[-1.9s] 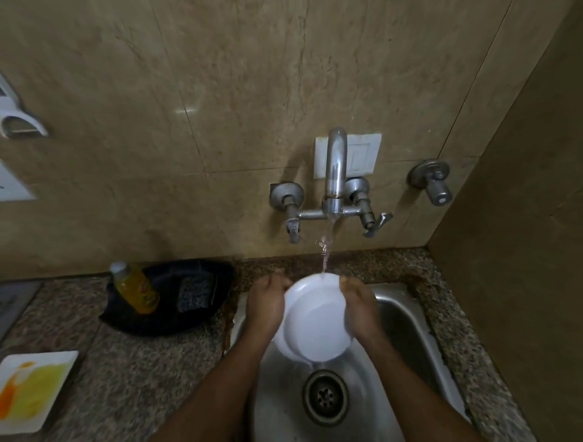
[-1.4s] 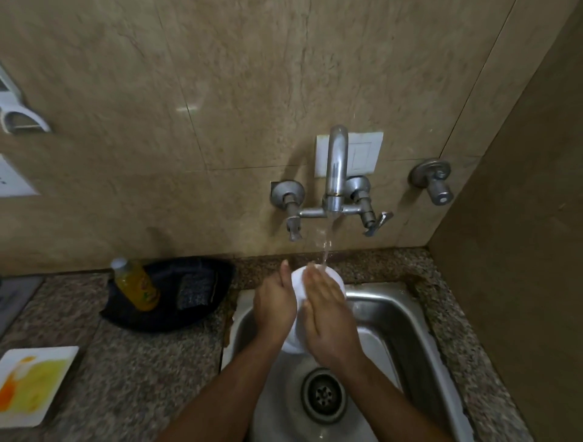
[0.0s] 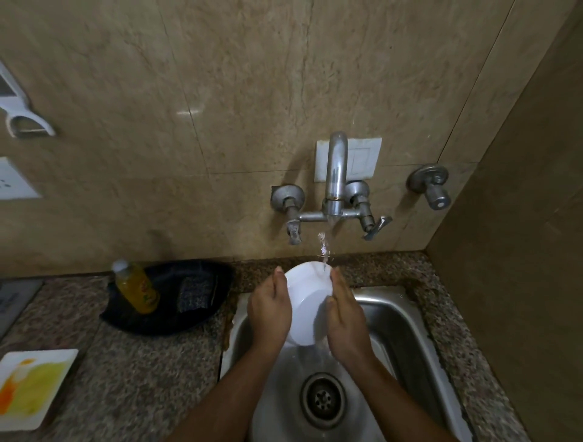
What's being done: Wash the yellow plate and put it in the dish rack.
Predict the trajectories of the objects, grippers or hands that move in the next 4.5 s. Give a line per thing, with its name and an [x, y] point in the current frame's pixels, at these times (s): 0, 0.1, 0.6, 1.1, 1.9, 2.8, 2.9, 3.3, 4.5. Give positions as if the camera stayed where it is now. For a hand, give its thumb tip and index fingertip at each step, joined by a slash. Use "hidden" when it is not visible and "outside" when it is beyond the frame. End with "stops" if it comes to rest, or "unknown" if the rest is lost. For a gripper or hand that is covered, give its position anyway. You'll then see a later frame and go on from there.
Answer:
round yellow-rimmed plate with white underside: [307, 303] [304, 303] [297, 301] [308, 322] [314, 293] [299, 303] [294, 305] [315, 310] [297, 306]
left hand: [275, 270]/[288, 290] [271, 268]/[285, 292] [258, 274]/[273, 289] [295, 264]/[299, 291] [293, 260]/[305, 280] [257, 275]/[269, 282] [251, 278]/[262, 283] [288, 269]/[297, 286] [261, 280]/[272, 294]
right hand: [326, 297]/[332, 266] [313, 302]/[316, 268] [312, 302]/[315, 266] [327, 281]/[325, 292] [307, 303]/[304, 271] [324, 297]/[329, 264] [323, 300]/[320, 269] [344, 273]/[338, 287] [319, 301]/[325, 269]

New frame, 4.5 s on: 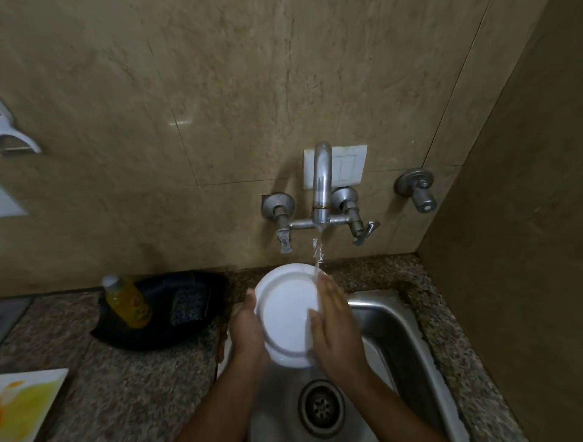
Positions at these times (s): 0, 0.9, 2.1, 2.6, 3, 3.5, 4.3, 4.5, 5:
round yellow-rimmed plate with white underside: [291, 314] [305, 312] [310, 302] [332, 299] [324, 297] [313, 307] [317, 320] [309, 329] [291, 356]
chrome tap handle: [366, 232] [366, 232] [366, 232] [366, 232] [366, 232] [366, 232] [367, 230] [356, 226] [361, 235]
left hand: [254, 289]/[266, 303] [275, 283]/[290, 299] [276, 272]/[290, 283] [297, 274]/[311, 276] [288, 288]/[299, 293] [274, 305]/[290, 314] [275, 291]/[285, 287] [272, 303]/[277, 295] [254, 345]/[261, 329]
right hand: [312, 308]/[317, 276] [301, 323]/[304, 283] [324, 303]/[328, 267] [363, 301]/[351, 296] [364, 296]/[352, 290] [359, 296]/[347, 290] [359, 229]/[363, 232] [355, 237]/[356, 211] [324, 350]/[321, 347]

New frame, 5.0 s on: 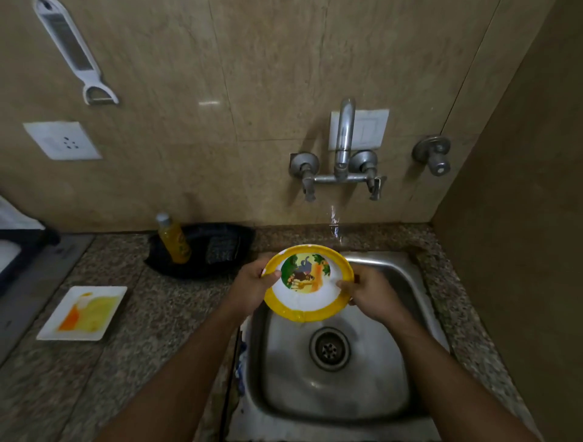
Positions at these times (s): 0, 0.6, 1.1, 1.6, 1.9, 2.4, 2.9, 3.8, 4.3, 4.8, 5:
round yellow-rimmed plate with white underside: [308, 283] [316, 281] [316, 285] [319, 279] [317, 276] [288, 289] [102, 303] outside outside outside outside
left hand: [278, 272]/[285, 260] [285, 286]/[286, 257] [283, 287]/[282, 267] [285, 283]/[283, 268] [279, 284]/[277, 268] [251, 307]/[255, 294] [56, 339]/[51, 316] outside outside outside outside
right hand: [336, 281]/[333, 277] [353, 279]/[344, 257] [353, 288]/[343, 264] [356, 284]/[347, 261] [356, 280]/[345, 254] [328, 290]/[317, 266] [149, 292]/[141, 272] outside outside outside outside

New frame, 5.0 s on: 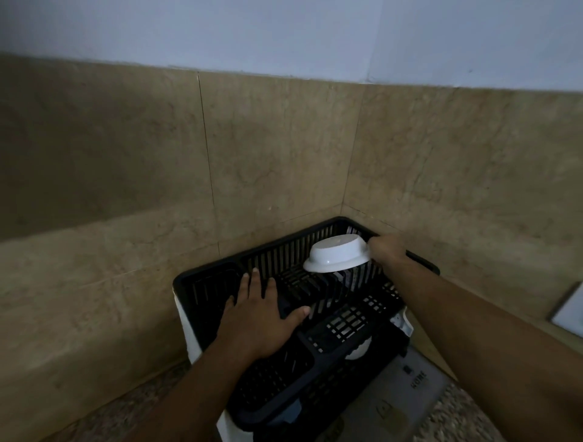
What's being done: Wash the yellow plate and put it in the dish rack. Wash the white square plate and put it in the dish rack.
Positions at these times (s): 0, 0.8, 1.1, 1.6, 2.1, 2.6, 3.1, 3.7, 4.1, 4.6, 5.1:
left hand: [307, 305]/[271, 273] [412, 440]/outside outside outside outside unknown
right hand: [374, 242]/[373, 251] outside outside outside unknown

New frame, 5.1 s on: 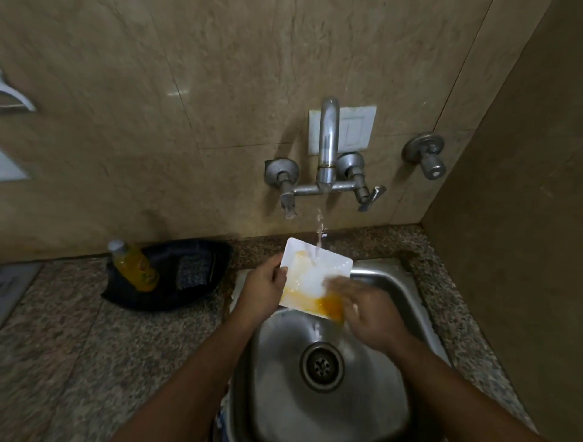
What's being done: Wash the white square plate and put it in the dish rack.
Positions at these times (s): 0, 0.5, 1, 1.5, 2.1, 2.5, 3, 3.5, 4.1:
white square plate: [315, 279] [308, 283] [334, 277] [332, 269] [330, 261] [313, 267] [318, 288] [321, 285] [332, 285]
left hand: [283, 268]/[290, 254] [284, 285]/[296, 256] [298, 258]/[307, 258] [299, 257]/[306, 250] [297, 243]/[305, 237] [297, 271]/[307, 240] [296, 268]/[300, 256] [292, 245]/[307, 256] [300, 238]/[318, 253]
right hand: [343, 299]/[326, 283] [362, 296]/[349, 296] [299, 297]/[303, 262] [315, 306]/[312, 269] [333, 318]/[315, 276] [362, 294]/[354, 298] [348, 278]/[346, 265] [317, 281]/[327, 250] [307, 288]/[308, 250]

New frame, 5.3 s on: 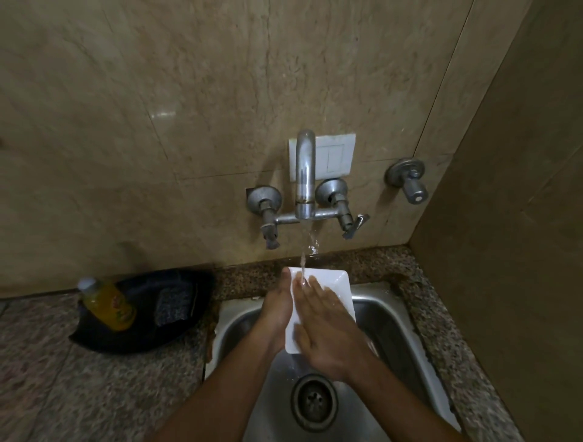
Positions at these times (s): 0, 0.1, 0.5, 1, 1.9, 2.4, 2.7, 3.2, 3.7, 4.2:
white square plate: [320, 308] [315, 310] [320, 310] [300, 310] [282, 294] [299, 281] [315, 281] [330, 281] [334, 296] [322, 295]
left hand: [283, 268]/[303, 281] [283, 269]/[304, 282] [283, 271]/[303, 280] [270, 265]/[286, 279] [253, 253]/[266, 264] [263, 244]/[277, 252] [279, 249]/[292, 259] [294, 244]/[307, 253] [302, 264]/[316, 277] [286, 258]/[301, 269]
right hand: [297, 324]/[297, 280] [295, 327]/[294, 282] [294, 321]/[296, 277] [299, 326]/[306, 281] [298, 344]/[295, 300] [302, 351]/[291, 301] [316, 347]/[300, 302] [329, 358]/[309, 310] [312, 334]/[304, 288] [301, 321]/[299, 272]

